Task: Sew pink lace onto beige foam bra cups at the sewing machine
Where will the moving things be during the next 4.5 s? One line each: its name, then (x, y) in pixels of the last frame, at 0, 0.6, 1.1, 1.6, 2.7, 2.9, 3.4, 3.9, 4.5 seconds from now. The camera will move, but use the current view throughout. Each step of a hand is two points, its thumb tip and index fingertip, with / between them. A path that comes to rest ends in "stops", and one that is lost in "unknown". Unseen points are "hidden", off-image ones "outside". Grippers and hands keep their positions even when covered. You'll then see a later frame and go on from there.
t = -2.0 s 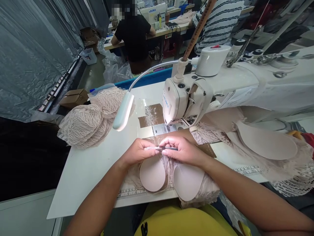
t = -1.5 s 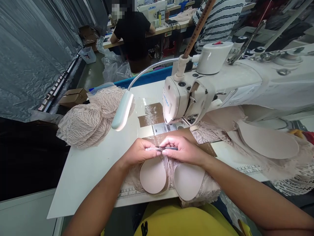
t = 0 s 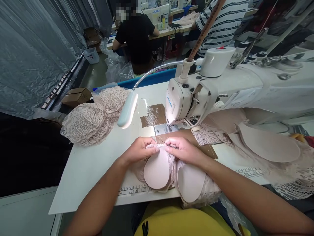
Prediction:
joined pair of lace bra cups: (174, 174) (173, 176) (174, 177) (175, 175) (95, 115) (95, 114) (98, 114) stops
black thread snips: (171, 146) (166, 142) (167, 147) hidden (109, 116) (134, 136) (260, 146) (259, 142) (266, 146)
foam bra cup with pink lace: (270, 146) (270, 146) (270, 146) (270, 146) (270, 146) (270, 146) (270, 146) (286, 151) (262, 180)
left hand: (160, 150)/(156, 151) (161, 153)/(159, 157) (163, 154)/(155, 160) (158, 168)/(154, 163) (94, 124)/(87, 112) (98, 129)/(88, 113) (137, 156)/(138, 142) (234, 186)/(229, 170) (264, 189)/(249, 193)
right hand: (164, 147)/(166, 151) (167, 142)/(163, 144) (163, 150)/(160, 150) unknown

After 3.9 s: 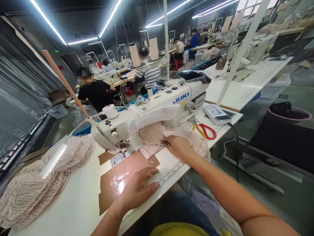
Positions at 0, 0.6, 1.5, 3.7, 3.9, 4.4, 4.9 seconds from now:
black thread snips: (166, 142) (158, 145) (100, 209) hidden (162, 156) stops
foam bra cup with pink lace: (185, 141) (169, 168) outside outside stops
foam bra cup with pink lace: hidden hidden (150, 168) (144, 179) outside outside (109, 224)
left hand: (157, 183)/(158, 171) (159, 175)/(160, 183) outside/(102, 204) outside outside outside/(109, 227) (100, 226)/(109, 223)
right hand: (166, 145)/(166, 144) (159, 146)/(156, 147) (98, 214)/(101, 211) (131, 231)/outside outside (119, 224)/(125, 220) (111, 215)/(114, 206)

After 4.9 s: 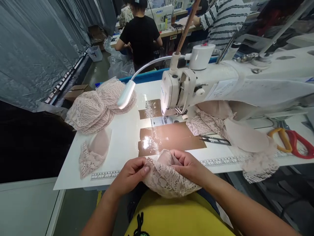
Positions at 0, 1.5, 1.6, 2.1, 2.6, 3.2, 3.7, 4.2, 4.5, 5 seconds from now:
foam bra cup with pink lace: (167, 174) (145, 165) (146, 166) (151, 170) (144, 153) (156, 164) (160, 178) (154, 169) (155, 170) (158, 170)
left hand: (150, 169)/(154, 169) (136, 149)/(133, 164) (137, 151)/(134, 166) (138, 152)/(138, 168) (150, 165)/(149, 147) (141, 178)/(139, 151) (140, 176)/(141, 149) (150, 174)/(152, 162) (152, 166)/(154, 164) (155, 166)/(154, 167)
right hand: (169, 169)/(163, 161) (164, 160)/(161, 140) (157, 169)/(154, 146) (157, 159)/(160, 165) (157, 154)/(156, 157) (157, 162)/(161, 164) (158, 173)/(160, 173) (155, 161)/(160, 166) (156, 163)/(160, 167) (157, 160)/(159, 164)

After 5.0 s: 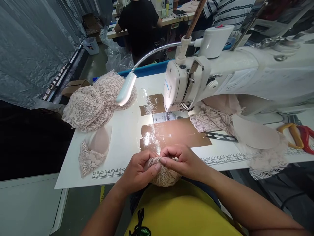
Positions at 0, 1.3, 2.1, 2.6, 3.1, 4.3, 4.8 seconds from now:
foam bra cup with pink lace: (95, 150) (95, 150) (95, 150) (95, 150) (95, 150) (98, 176) (157, 165)
foam bra cup with pink lace: (163, 171) (138, 121) (157, 132) (154, 125) (154, 122) (129, 138) (129, 138)
left hand: (159, 166)/(158, 167) (144, 120)/(142, 126) (169, 128)/(172, 125) (165, 123)/(170, 120) (165, 122)/(168, 117) (84, 172)/(95, 161) (140, 175)/(147, 163)
right hand: (162, 160)/(163, 164) (194, 129)/(189, 130) (178, 128)/(171, 127) (179, 125)/(171, 123) (180, 126)/(171, 124) (166, 154)/(161, 129) (167, 157)/(168, 155)

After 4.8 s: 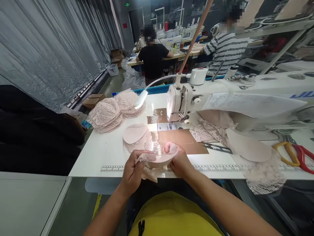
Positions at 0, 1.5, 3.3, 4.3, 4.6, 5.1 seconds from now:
foam bra cup with pink lace: (157, 161) (169, 163) (157, 168) (163, 177) (164, 176) (162, 173)
left hand: (144, 160)/(150, 154) (150, 180)/(151, 152) (139, 154)/(146, 152) (157, 170)/(156, 166) (158, 165)/(159, 164) (157, 150)/(155, 156)
right hand: (166, 155)/(167, 154) (177, 188)/(177, 190) (171, 160)/(177, 165) (162, 160)/(165, 165) (162, 158)/(166, 164) (164, 156)/(165, 153)

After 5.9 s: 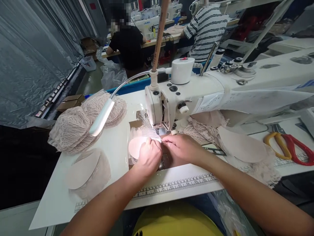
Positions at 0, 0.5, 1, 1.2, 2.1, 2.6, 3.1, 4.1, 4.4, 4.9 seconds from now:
foam bra cup with pink lace: (143, 148) (144, 146) (143, 142) (142, 140) (156, 172) (155, 172) (152, 166) (153, 163) (148, 158) (138, 151)
left hand: (162, 145)/(161, 153) (160, 147)/(163, 143) (158, 144)/(161, 137) (158, 142)/(158, 136) (152, 155)/(156, 149) (155, 153)/(146, 151) (134, 143)/(135, 142) (154, 148)/(157, 136) (149, 145)/(157, 134) (152, 152)/(156, 149)
right hand: (169, 143)/(163, 147) (167, 145)/(162, 144) (168, 143)/(160, 140) (169, 144)/(161, 142) (168, 146)/(158, 145) (166, 149)/(160, 150) (167, 149)/(161, 151) (168, 142)/(160, 140) (164, 141)/(159, 138) (169, 142)/(162, 142)

